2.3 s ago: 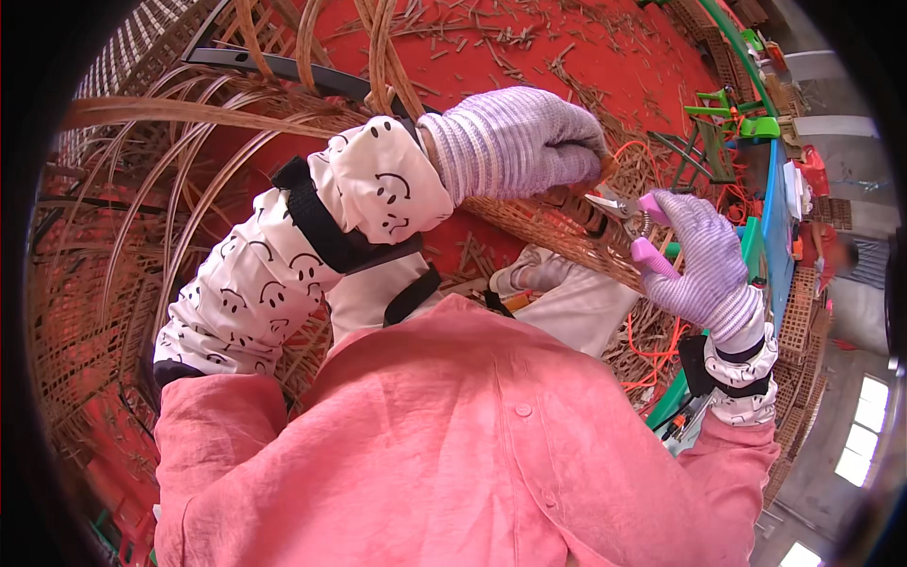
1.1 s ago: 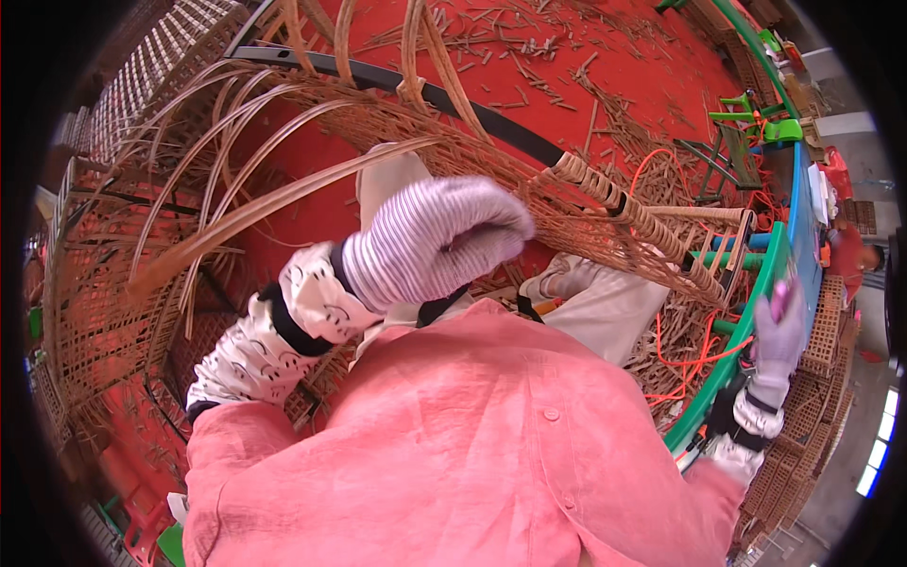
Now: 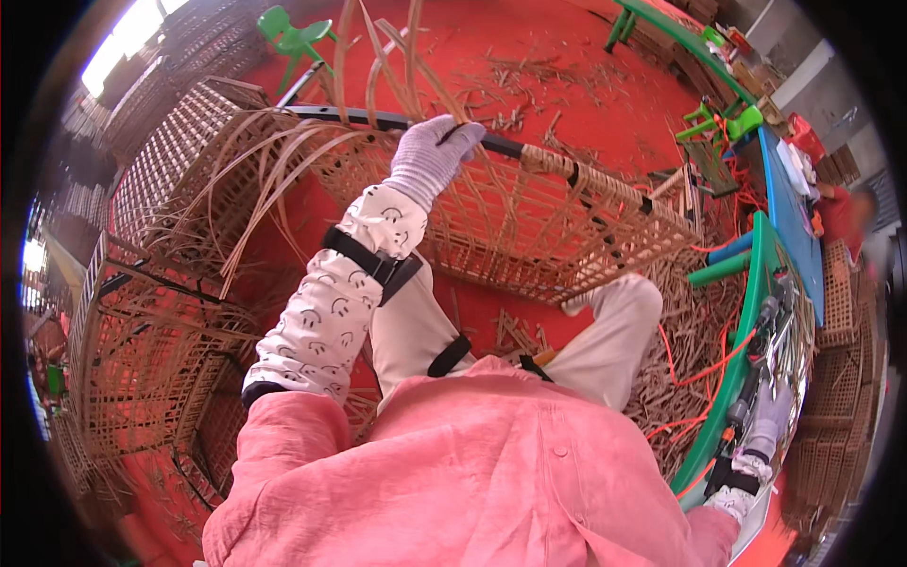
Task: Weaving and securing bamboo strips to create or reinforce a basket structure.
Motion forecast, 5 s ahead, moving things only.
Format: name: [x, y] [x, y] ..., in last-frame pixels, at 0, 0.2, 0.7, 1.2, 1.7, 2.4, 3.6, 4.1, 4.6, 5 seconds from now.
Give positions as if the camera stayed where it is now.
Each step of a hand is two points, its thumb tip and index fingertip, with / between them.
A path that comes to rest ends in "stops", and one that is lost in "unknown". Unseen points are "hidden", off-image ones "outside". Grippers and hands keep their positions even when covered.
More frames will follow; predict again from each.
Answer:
woven basket panel with black frame: [489, 220] [530, 260] [506, 228] [512, 229] [475, 253] [500, 246] [436, 232] [510, 267] [508, 273] [467, 240]
left hand: [488, 130]/[482, 142] [604, 204]/[592, 191] [555, 180]/[545, 150] [553, 168]/[532, 156] [551, 205]/[532, 183] [557, 229]/[522, 188] [562, 251]/[526, 227] [572, 226]/[526, 219] [505, 238]/[513, 222] [518, 272]/[520, 269]
right hand: [766, 383]/[781, 379] [756, 305]/[765, 285] [625, 152]/[596, 145] [668, 152]/[624, 146] [586, 111]/[605, 161] [635, 120]/[642, 175] [569, 95]/[571, 134] [568, 236]/[569, 197] [554, 226]/[559, 202] [556, 228]/[559, 209]

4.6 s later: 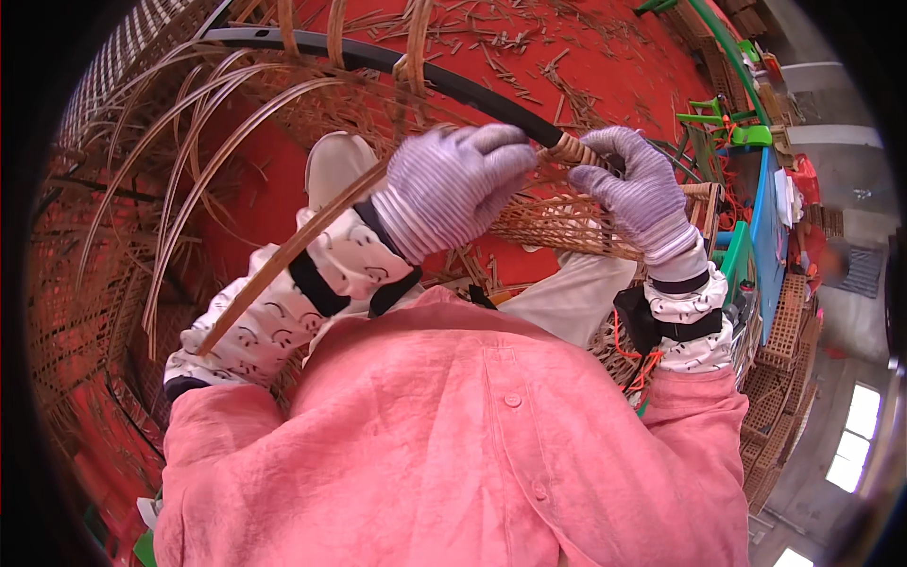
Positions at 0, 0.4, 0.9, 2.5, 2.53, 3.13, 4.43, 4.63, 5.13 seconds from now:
woven basket panel with black frame: [503, 215] [454, 162] [452, 170] [477, 195] [472, 193] [403, 137] [432, 173] [434, 180] [437, 170]
left hand: [513, 175]/[530, 159] [506, 213]/[510, 209] [549, 231]/[558, 224] [606, 108]/[606, 94] [602, 106]/[601, 93] [527, 183]/[528, 165] [484, 238]/[503, 209] [489, 243]/[507, 218] [500, 243]/[509, 218]
right hand: [571, 175]/[582, 149] [573, 179]/[580, 157] [575, 176]/[577, 155] [560, 196]/[580, 150] [559, 193]/[577, 147] [565, 184]/[562, 158] [523, 262]/[548, 213] [540, 293]/[545, 226] [533, 267]/[529, 208]

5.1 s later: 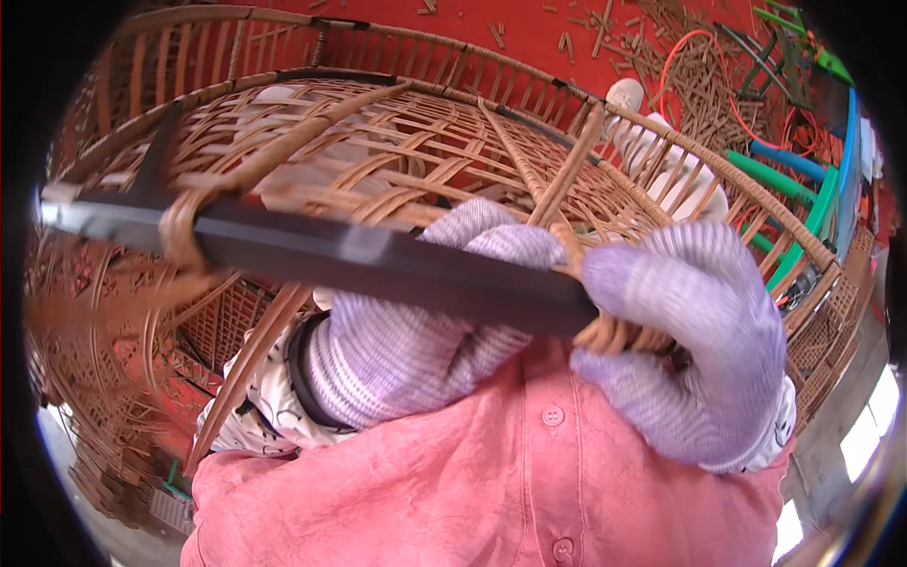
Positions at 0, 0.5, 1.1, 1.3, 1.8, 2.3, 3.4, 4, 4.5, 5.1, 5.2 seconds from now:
woven basket panel with black frame: [411, 163] [335, 307] [415, 227] [457, 267] [344, 199] [185, 231] [520, 121] [703, 169] [714, 178] [640, 152] [627, 152]
gray pneumatic nail gun: hidden hidden hidden hidden hidden hidden hidden [786, 360] [753, 326] [846, 390] [854, 392]
left hand: [545, 317]/[568, 250] [539, 454]/[512, 439] [712, 47]/[611, 47] [749, 34]/outside [550, 243]/[556, 146] [611, 471]/[610, 373] outside [753, 41]/[716, 27] [760, 21]/[725, 9] [769, 82]/[721, 57] [767, 83]/[718, 56]
right hand: [594, 367]/[608, 286] [602, 298]/[617, 226] [558, 291]/[614, 216] [577, 260]/[620, 191] [592, 235]/[600, 154] [564, 212]/[637, 163] [760, 201]/[794, 185] [846, 342]/[850, 341] [752, 329]/[761, 334] [820, 429]/[831, 398] [822, 434]/[835, 398]

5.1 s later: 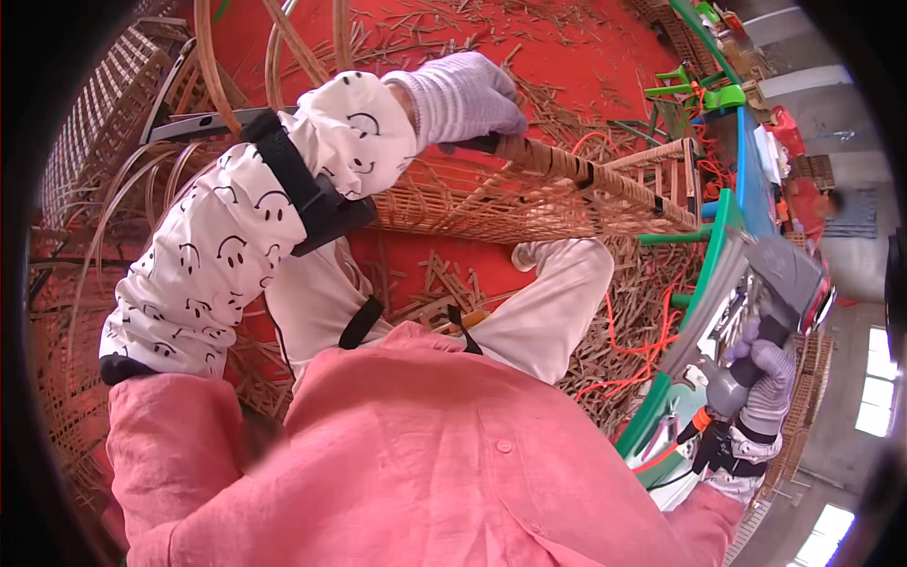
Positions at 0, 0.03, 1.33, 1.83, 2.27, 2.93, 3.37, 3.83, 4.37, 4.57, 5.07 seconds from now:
woven basket panel with black frame: [468, 196] [461, 198] [486, 229] [459, 213] [468, 204] [517, 216] [510, 219] [486, 209] [455, 207] [447, 222] [428, 231]
pink-handled cutters: hidden hidden hidden hidden hidden hidden [669, 437] [641, 460] [661, 354] [663, 254] [554, 218]
gray pneumatic nail gun: [765, 305] [766, 291] [688, 254] [713, 240] [727, 331] [700, 359] stops
left hand: [524, 125]/[498, 129] [522, 127]/[497, 130] [528, 166]/[515, 176] [530, 141]/[508, 145] [511, 68]/[494, 139] [473, 164]/[450, 150] [465, 121]/[449, 124] [451, 72]/[442, 102] [482, 146]/[509, 142] [503, 164]/[512, 160] [513, 178]/[517, 178]
right hand: [760, 349]/[757, 324] [756, 342]/[753, 313] [674, 334]/[674, 298] [696, 317]/[686, 294] [729, 340]/[725, 338] [720, 374]/[705, 382] [661, 447]/[683, 423] [636, 463]/[650, 459] [715, 372]/[732, 347] [668, 264]/[677, 209] [579, 245]/[558, 178]

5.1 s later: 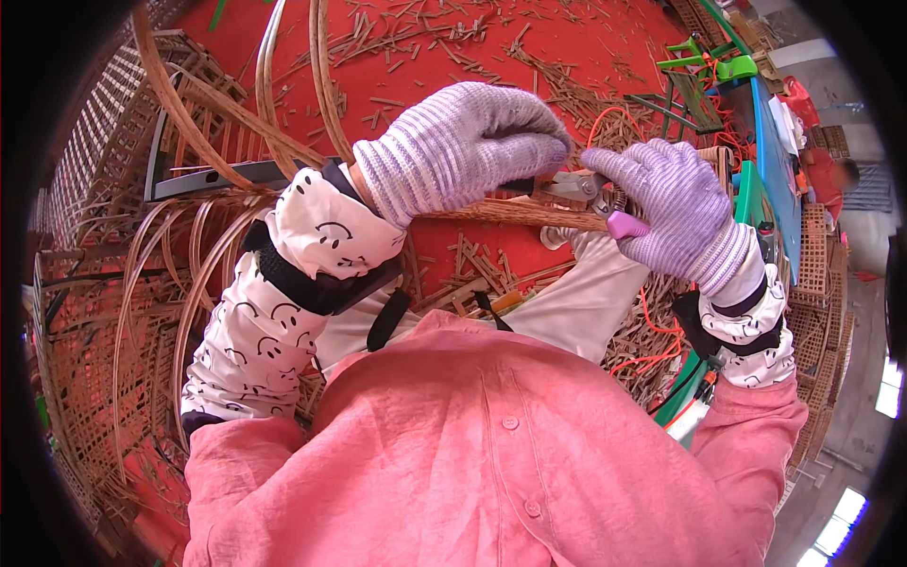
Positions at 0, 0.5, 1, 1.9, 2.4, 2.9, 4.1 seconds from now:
woven basket panel with black frame: [475, 211] [481, 215] [523, 201] [566, 197] [602, 203] [627, 201] [630, 260]
pink-handled cutters: [595, 196] [606, 207] [718, 405] hidden hidden hidden [739, 438]
left hand: [560, 156]/[561, 156] [556, 132]/[556, 128] [537, 169]/[508, 132] [668, 144]/[645, 135] [602, 157]/[614, 130] [610, 155]/[619, 143] [671, 262]/[656, 213]
right hand: [621, 223]/[598, 156] [626, 222]/[610, 175] [723, 395]/[740, 392] [712, 260]/[729, 244] [726, 282]/[741, 260] [728, 287]/[742, 262] [765, 260]/[745, 252]

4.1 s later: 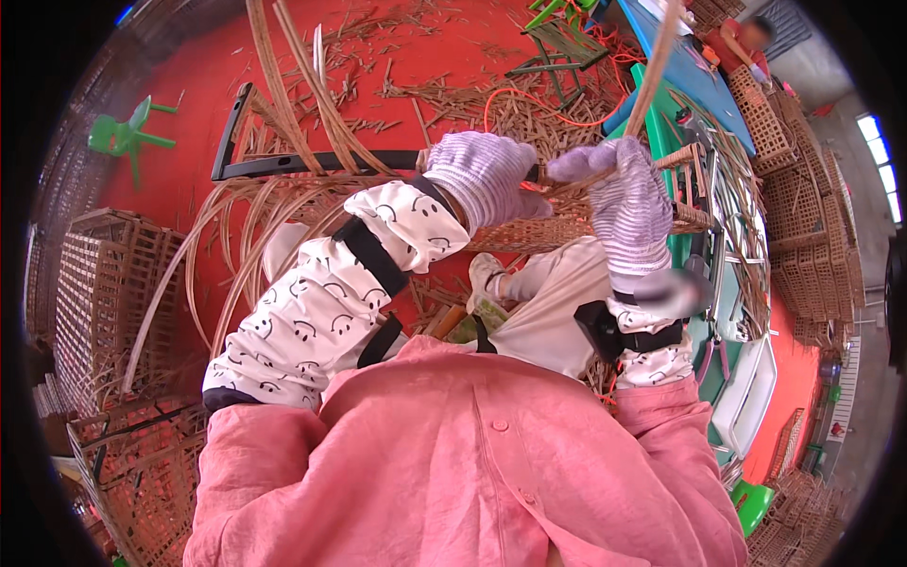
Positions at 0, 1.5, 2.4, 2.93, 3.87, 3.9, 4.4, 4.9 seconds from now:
woven basket panel with black frame: [489, 234] [425, 214] [454, 187] [448, 191] [482, 203] [486, 202] [434, 197] [396, 167]
left hand: [544, 210]/[508, 174] [535, 218]/[555, 185] [520, 225]/[508, 218] [555, 223]/[542, 216] [546, 105]/[534, 91] [555, 105]/[543, 89] [548, 217]/[531, 178] [547, 164]/[517, 156]
right hand: [631, 144]/[600, 152] [554, 102]/[547, 120] [555, 171]/[550, 146] [549, 168]/[541, 145] [535, 180]/[541, 159] [539, 182]/[544, 163] [536, 182]/[540, 158] [537, 188]/[541, 167]

